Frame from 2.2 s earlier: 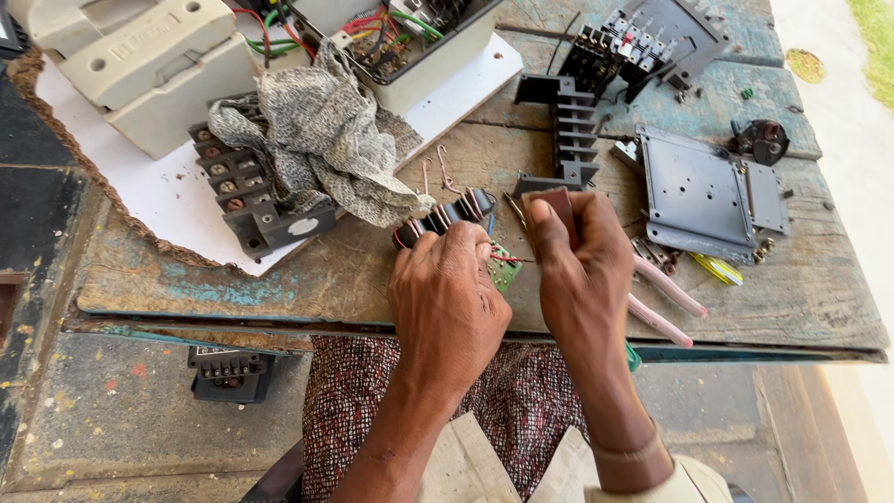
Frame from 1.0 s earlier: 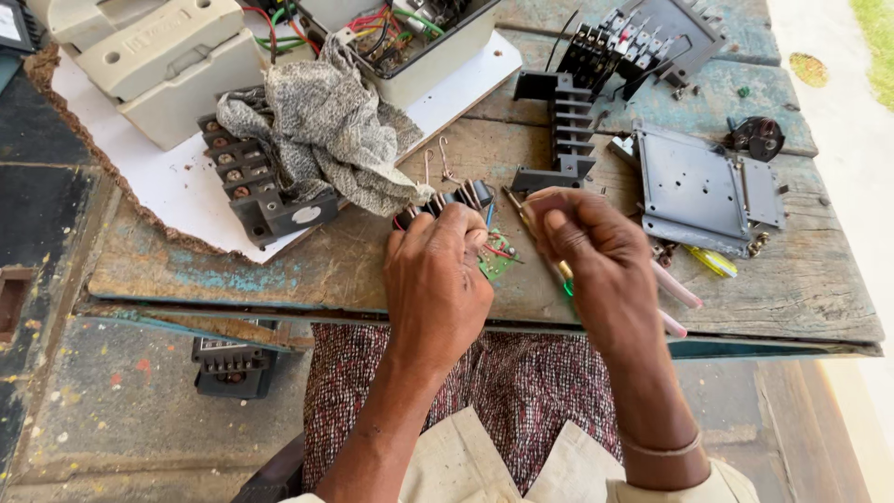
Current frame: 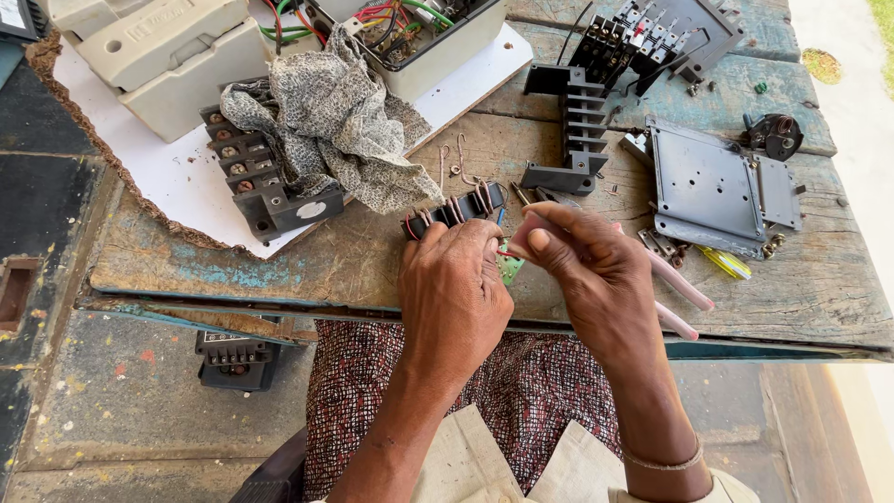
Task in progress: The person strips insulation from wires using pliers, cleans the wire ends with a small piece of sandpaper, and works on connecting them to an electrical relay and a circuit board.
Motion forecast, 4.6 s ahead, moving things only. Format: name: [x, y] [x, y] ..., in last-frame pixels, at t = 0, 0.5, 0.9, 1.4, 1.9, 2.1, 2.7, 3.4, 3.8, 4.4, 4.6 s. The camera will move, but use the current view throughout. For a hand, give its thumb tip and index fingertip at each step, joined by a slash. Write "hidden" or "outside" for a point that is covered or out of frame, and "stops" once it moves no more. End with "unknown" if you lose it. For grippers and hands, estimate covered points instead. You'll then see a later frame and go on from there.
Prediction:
small reddish-brown sandpaper piece: [531, 235] [533, 238] [541, 243] [539, 234] [533, 239] [537, 253] [537, 256] [562, 226] [546, 244] [544, 259] [537, 251]
small green circuit board with wires: [508, 265] [508, 269] [509, 276] [512, 270] [508, 276] [510, 281] [510, 284] [518, 257] [512, 276] [514, 285] [516, 282]
left hand: [491, 246]/[496, 230] [493, 241]/[498, 227] [494, 239]/[500, 227] [492, 244]/[498, 231] [496, 238]/[500, 232] [497, 235]/[502, 229] [498, 238]/[505, 233] [505, 245]/[508, 239] [508, 245]/[506, 247] [506, 251]/[509, 254] [508, 256]/[507, 264]
right hand: [534, 239]/[529, 210] [516, 231]/[516, 221] [518, 238]/[511, 222] [518, 229]/[516, 220] [515, 245]/[512, 232] [519, 239]/[514, 225] [524, 241]/[518, 226] [562, 230]/[540, 218] [540, 248]/[530, 226] [534, 258]/[526, 233] [536, 257]/[526, 235]

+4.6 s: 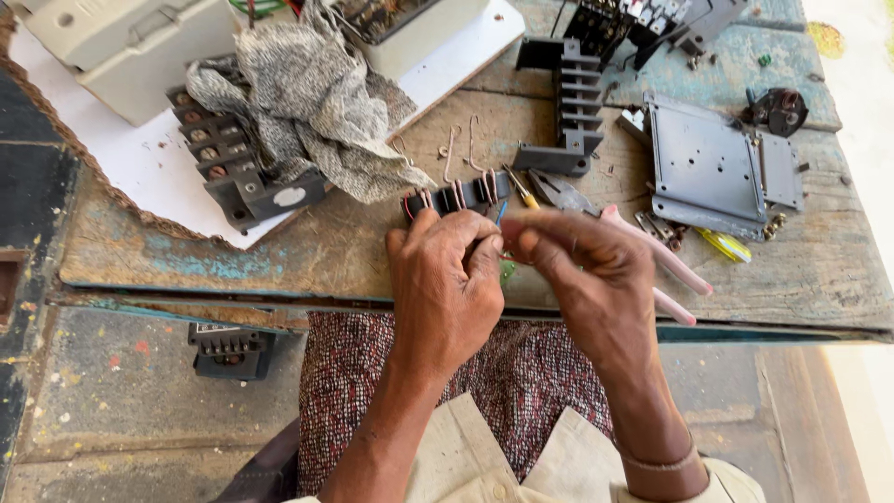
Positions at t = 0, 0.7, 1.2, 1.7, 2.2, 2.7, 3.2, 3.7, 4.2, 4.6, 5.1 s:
small reddish-brown sandpaper piece: [528, 235] [530, 235] [542, 233] [557, 233] [544, 236] [579, 223] [552, 225] [555, 214] [519, 219] [538, 200] [549, 202]
small green circuit board with wires: [507, 268] [510, 262] [510, 263] [511, 261] [511, 258] [511, 255] [512, 258] [509, 250] stops
left hand: [498, 241]/[497, 249] [504, 239]/[501, 245] [516, 239]/[501, 251] [514, 245]/[501, 259] [512, 243]/[501, 260] [508, 236]/[508, 239] [508, 235]/[506, 239] [497, 231]/[504, 214] [487, 226]/[501, 216] [487, 230]/[501, 218] [494, 232]/[505, 216]
right hand: [527, 241]/[517, 218] [537, 243]/[527, 221] [535, 233]/[525, 215] [551, 229]/[539, 212] [544, 232]/[534, 219] [580, 226]/[586, 193] [548, 221]/[537, 208] [553, 217]/[563, 195] [530, 239]/[524, 232] [543, 216]/[541, 195] [550, 222]/[545, 201]

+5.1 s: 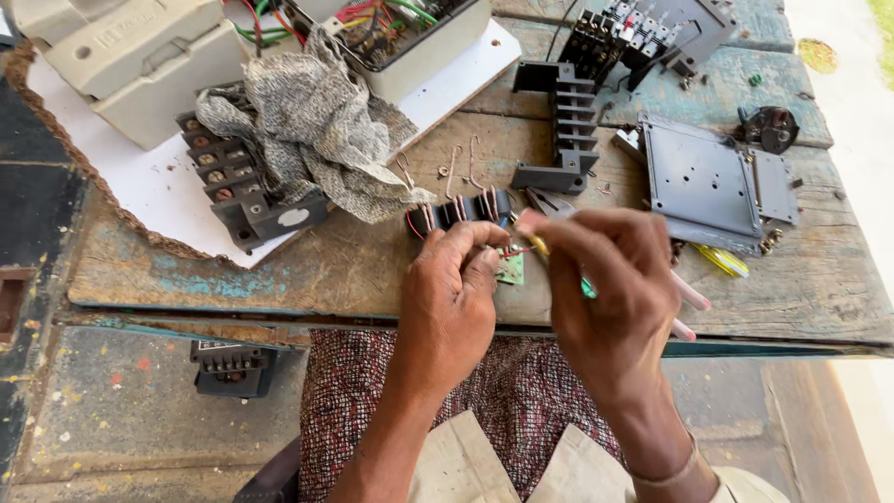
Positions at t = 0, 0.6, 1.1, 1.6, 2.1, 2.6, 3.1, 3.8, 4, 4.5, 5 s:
small reddish-brown sandpaper piece: [545, 221] [626, 247] [594, 269] [563, 271] [572, 261] [582, 251] [571, 243] [574, 251] [557, 259] stops
small green circuit board with wires: [510, 267] [494, 254] [513, 274] [514, 274] [516, 274] [516, 273] [514, 274] [514, 280] stops
left hand: [493, 250]/[503, 234] [506, 290]/[529, 249] [498, 274]/[517, 254] [512, 272]/[526, 257] [512, 256]/[522, 259] [509, 257]/[521, 257] [509, 257]/[518, 260] [508, 257]/[519, 261] [507, 258]/[516, 259] stops
right hand: [546, 239]/[541, 220] [637, 249]/[631, 240] [587, 297]/[597, 274] [540, 271]/[543, 251] [563, 249]/[565, 245] [582, 233]/[584, 231] [567, 232]/[571, 228] [559, 235]/[567, 234] [543, 245]/[550, 245] [542, 247]/[546, 247] [536, 249]/[540, 247]

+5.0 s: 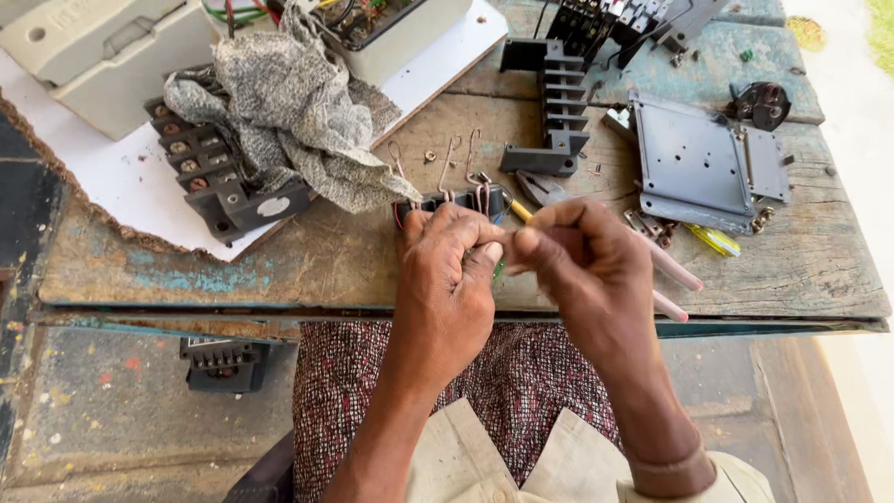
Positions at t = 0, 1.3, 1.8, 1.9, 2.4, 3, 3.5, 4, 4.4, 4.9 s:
small reddish-brown sandpaper piece: [542, 246] [552, 233] [558, 224] [552, 238] [561, 236] [534, 236] [531, 250] [542, 232] [558, 264] [554, 259]
left hand: [496, 244]/[503, 245] [497, 245]/[506, 251] [496, 243]/[508, 252] [492, 243]/[504, 249] [497, 241]/[503, 238] [486, 234]/[491, 223] [483, 245]/[492, 231] [480, 246]/[491, 236] stops
right hand: [527, 236]/[531, 233] [536, 219]/[539, 224] [550, 206]/[553, 205] [551, 221]/[560, 220] [585, 214]/[576, 203] [535, 244]/[539, 217] [501, 261]/[505, 230] [541, 238]/[531, 219] [546, 265]/[544, 248] [542, 266]/[538, 252]

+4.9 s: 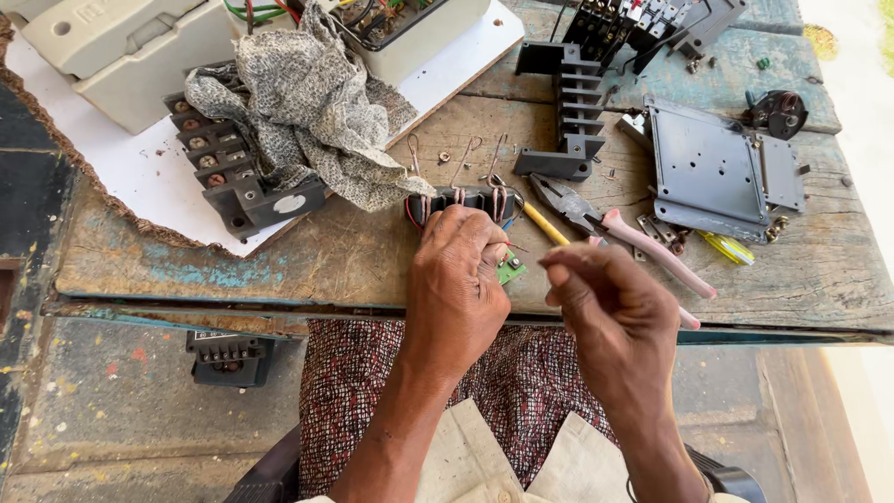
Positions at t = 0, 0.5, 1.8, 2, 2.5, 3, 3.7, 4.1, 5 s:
small reddish-brown sandpaper piece: [564, 263] [549, 251] [554, 227] [550, 219] [527, 238] [526, 210] [516, 209] [514, 193] [510, 210]
left hand: [494, 245]/[499, 241] [496, 251]/[504, 240] [502, 244]/[508, 239] [500, 244]/[506, 236] [508, 233]/[518, 220] [496, 226]/[509, 212] [490, 231]/[505, 207] [487, 229]/[502, 208] [485, 223]/[500, 200]
right hand: [553, 270]/[549, 256] [524, 246]/[524, 237] [572, 225]/[561, 216] [570, 217]/[558, 209] [521, 243]/[521, 238] [520, 214]/[517, 210] [518, 202]/[510, 203] [514, 194]/[507, 200] [508, 209]/[503, 211]

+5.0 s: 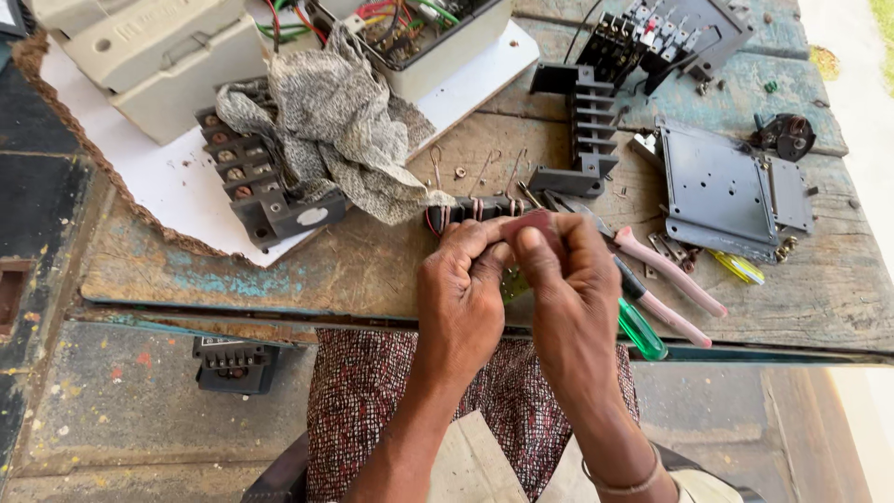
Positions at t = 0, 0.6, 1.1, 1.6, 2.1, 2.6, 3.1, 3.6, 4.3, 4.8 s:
small reddish-brown sandpaper piece: [531, 231] [534, 228] [540, 216] [556, 203] [542, 245] [547, 251] [571, 235] [592, 246] [582, 248] [603, 262]
left hand: [506, 243]/[520, 221] [505, 245]/[522, 223] [506, 246]/[519, 216] [504, 248]/[520, 225] [513, 247]/[512, 240] [517, 246]/[513, 248] [527, 254]/[523, 255] stops
right hand: [529, 230]/[523, 231] [530, 228]/[523, 230] [543, 217]/[533, 218] [554, 203]/[545, 209] [515, 241]/[529, 221] [521, 252]/[530, 235] [563, 239]/[551, 230] [578, 245]/[568, 234] [568, 244]/[562, 236] [585, 261]/[586, 248]

